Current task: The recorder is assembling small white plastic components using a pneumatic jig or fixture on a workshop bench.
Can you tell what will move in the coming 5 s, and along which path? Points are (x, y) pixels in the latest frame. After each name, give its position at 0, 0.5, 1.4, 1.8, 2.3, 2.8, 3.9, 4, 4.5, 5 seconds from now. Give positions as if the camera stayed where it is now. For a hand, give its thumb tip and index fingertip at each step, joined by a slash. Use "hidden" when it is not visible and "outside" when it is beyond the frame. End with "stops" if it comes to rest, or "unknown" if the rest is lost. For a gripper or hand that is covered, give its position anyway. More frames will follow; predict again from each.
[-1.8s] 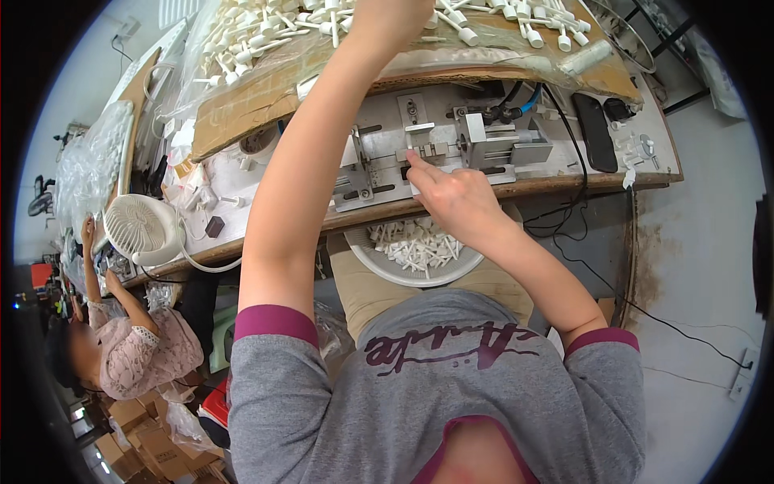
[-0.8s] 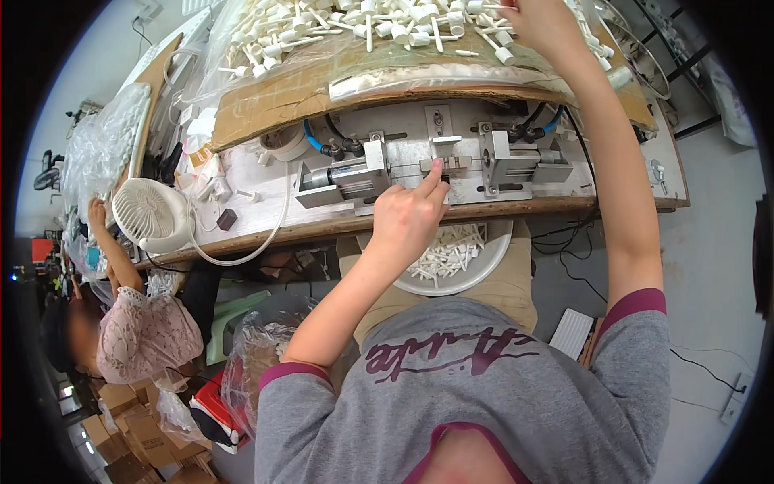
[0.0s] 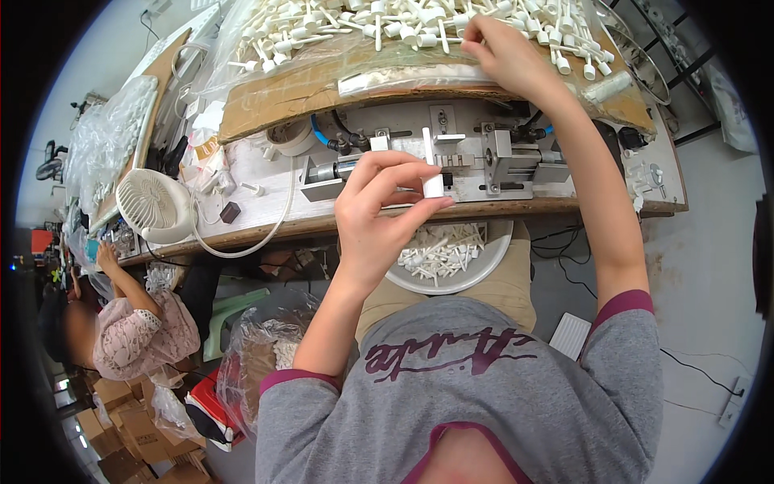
white plastic applicator wand: (431, 167) (451, 194) (443, 169) (440, 162) (428, 236) hidden hidden hidden hidden hidden
white plastic applicator wand: hidden hidden (503, 50) (489, 91) (440, 168) (443, 177) hidden hidden hidden hidden
white plastic applicator wand: hidden hidden hidden hidden hidden (429, 110) (432, 228) hidden hidden hidden
white plastic applicator wand: hidden hidden hidden hidden hidden hidden (464, 169) (451, 170) (440, 162) hidden
white plastic applicator wand: hidden hidden hidden hidden hidden hidden hidden hidden (411, 30) (439, 164)
white plastic applicator wand: hidden hidden hidden hidden hidden hidden hidden hidden (437, 55) (421, 46)
left hand: (440, 199)/(435, 172) (447, 233)/(446, 206) (446, 212)/(445, 193) (446, 208)/(444, 188) (421, 23)/(412, 6) (431, 139)/(435, 110) (429, 36)/(445, 22) (426, 40)/(446, 28) (412, 48)/(409, 30) (441, 209)/(443, 191)
right hand: (467, 48)/(469, 41) (465, 130)/(457, 142) (489, 55)/(498, 42) (484, 109)/(485, 94) (450, 206)/(449, 193) (455, 100)/(458, 87) (468, 195)/(470, 177) (459, 207)/(458, 191) (444, 201)/(445, 187) (411, 39)/(433, 32)

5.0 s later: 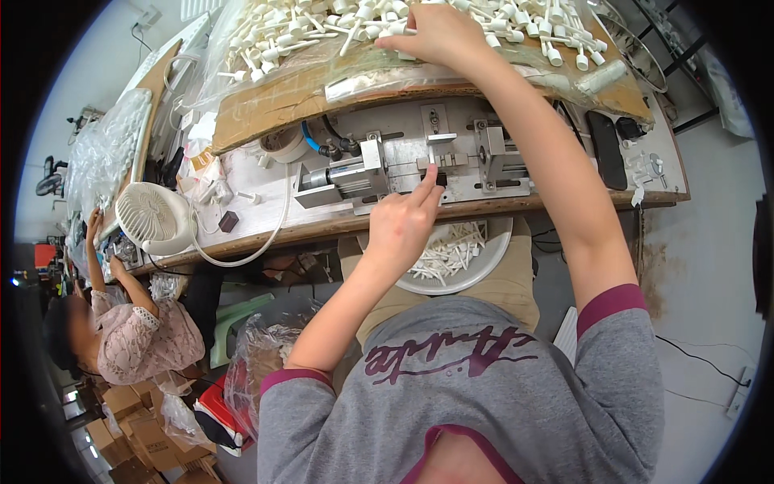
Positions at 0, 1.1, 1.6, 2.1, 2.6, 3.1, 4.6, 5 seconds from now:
white plastic applicator wand: (405, 46) (440, 167) (430, 163) (438, 186) hidden hidden hidden hidden
white plastic applicator wand: hidden hidden (414, 41) (399, 164) (431, 163) (433, 207) hidden hidden
white plastic applicator wand: hidden hidden hidden (482, 50) (470, 52) (434, 164) hidden hidden
white plastic applicator wand: hidden hidden hidden hidden hidden (342, 44) (433, 177) hidden
white plastic applicator wand: hidden hidden hidden hidden hidden hidden (475, 145) (433, 169)
left hand: (436, 210)/(437, 192) (429, 37)/(424, 31) (428, 56)/(419, 35) (426, 210)/(423, 188) (438, 208)/(436, 191) (349, 58)/(330, 46) (429, 127)/(424, 110) (423, 53)/(415, 39)
right hand: (395, 40)/(418, 32) (442, 207)/(442, 192) (439, 201)/(440, 194) (458, 63)/(459, 49) (461, 79)/(463, 60) (452, 208)/(451, 196) (473, 180)/(479, 156) (447, 209)/(444, 197)

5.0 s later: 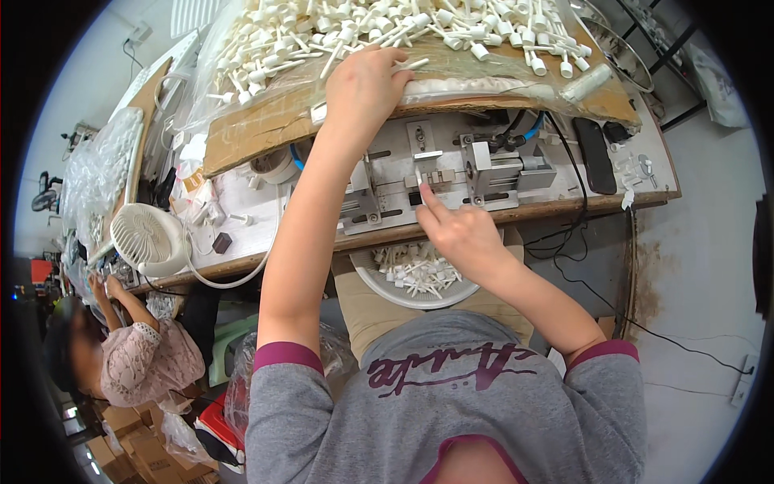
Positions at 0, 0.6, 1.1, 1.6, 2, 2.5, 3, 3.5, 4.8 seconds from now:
white plastic applicator wand: (406, 68) (489, 191) (655, 180) hidden hidden hidden hidden hidden hidden
white plastic applicator wand: hidden hidden hidden hidden hidden (447, 22) (442, 186) (419, 178) hidden
white plastic applicator wand: hidden hidden hidden hidden hidden (362, 50) (372, 60) (382, 160) (422, 207)
left hand: (409, 69)/(401, 55) (471, 207)/(475, 190) (479, 245)/(492, 190) (408, 221)/(406, 172) (371, 53)/(365, 28) (369, 65)/(362, 57) (374, 72)/(364, 47) (397, 193)/(390, 164) (362, 107)/(348, 86)
right hand: (438, 225)/(433, 213) (495, 197)/(484, 175) (658, 179)/(659, 179) (657, 145)/(665, 140) (441, 36)/(422, 21) (439, 67)/(446, 54) (453, 220)/(457, 198) (431, 212)/(426, 204) (446, 227)/(447, 209)

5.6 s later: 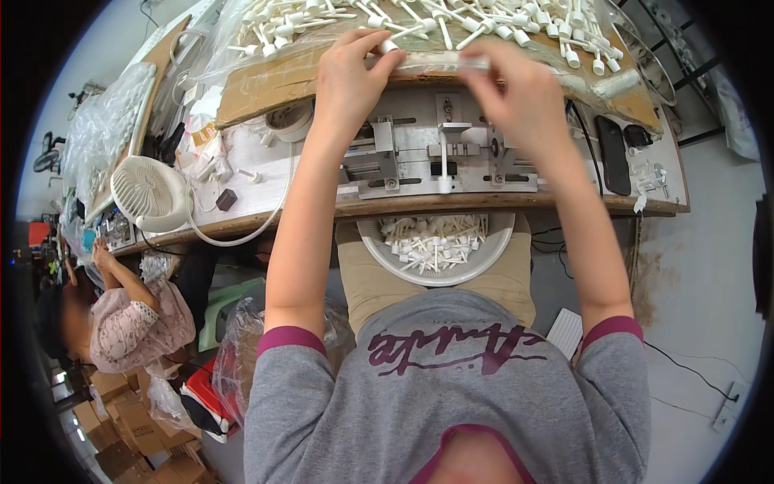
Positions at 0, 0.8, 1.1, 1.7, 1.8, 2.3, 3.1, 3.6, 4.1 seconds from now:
white plastic applicator wand: (397, 40) (446, 150) (448, 167) hidden hidden hidden hidden hidden hidden
white plastic applicator wand: hidden (487, 62) (483, 151) (443, 147) (448, 161) hidden hidden hidden hidden
white plastic applicator wand: hidden hidden hidden (400, 36) (411, 86) (443, 149) hidden hidden hidden
white plastic applicator wand: hidden hidden hidden hidden hidden (492, 35) (457, 172) (443, 161) (442, 150)
white plastic applicator wand: hidden hidden hidden hidden hidden hidden hidden (463, 45) (440, 84)
left hand: (401, 54)/(388, 32) (450, 195)/(452, 175) (455, 164)/(449, 141) (406, 56)/(399, 48) (427, 109)/(422, 89) (449, 194)/(450, 177) (476, 33)/(457, 12) (483, 60)/(465, 42) (447, 120)/(451, 87)
right hand: (456, 81)/(461, 62) (484, 87)/(483, 67) (484, 183)/(487, 161) (450, 180)/(453, 163) (468, 124)/(469, 104) (490, 33)/(499, 29) (456, 204)/(460, 185) (445, 202)/(447, 187) (452, 194)/(452, 182)

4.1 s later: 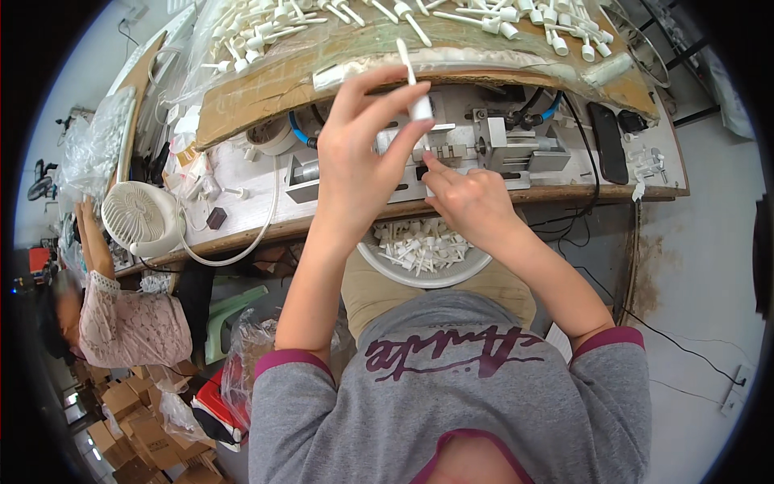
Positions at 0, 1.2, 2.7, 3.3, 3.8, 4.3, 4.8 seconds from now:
white plastic applicator wand: (415, 87) (430, 172) hidden hidden hidden hidden hidden
white plastic applicator wand: hidden hidden (461, 53) (424, 160) (429, 189) hidden hidden
white plastic applicator wand: hidden hidden hidden hidden (396, 72) (429, 160) hidden
white plastic applicator wand: hidden hidden hidden hidden hidden (459, 27) (503, 72)
left hand: (425, 125)/(426, 89) (456, 60)/(444, 40) (437, 199)/(436, 180) (397, 17)/(397, 15) (396, 92)/(387, 84) (435, 204)/(436, 185) (443, 146)/(436, 117)
right hand: (440, 197)/(439, 185) (462, 193)/(468, 176) (456, 79)/(458, 58) (444, 191)/(441, 179) (494, 60)/(500, 43) (462, 25)/(466, 20) (500, 88)/(508, 82)

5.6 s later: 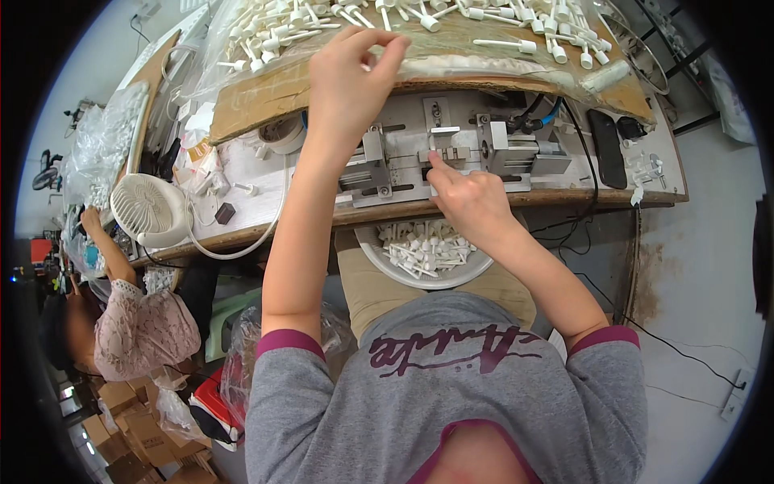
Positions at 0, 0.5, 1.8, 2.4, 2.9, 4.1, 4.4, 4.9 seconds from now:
white plastic applicator wand: (433, 155) (426, 207) hidden hidden hidden hidden hidden hidden
white plastic applicator wand: (368, 60) (425, 132) hidden hidden hidden hidden hidden hidden
white plastic applicator wand: (510, 45) (504, 43) (429, 159) (432, 155) (434, 166) hidden hidden hidden
white plastic applicator wand: hidden hidden hidden (436, 47) (399, 129) (435, 179) (433, 165) (433, 151)
left hand: (404, 43)/(399, 41) (421, 162)/(421, 132) (436, 26)/(418, 12) (448, 55)/(436, 39) (409, 162)/(405, 133) (440, 211)/(442, 189) (439, 207)/(441, 189) (440, 199)/(438, 180)
right hand: (441, 197)/(441, 180) (505, 42)/(508, 34) (447, 203)/(441, 188) (448, 198)/(442, 181) (418, 37)/(427, 10) (447, 34)/(409, 5) (447, 33)/(432, 6) outside

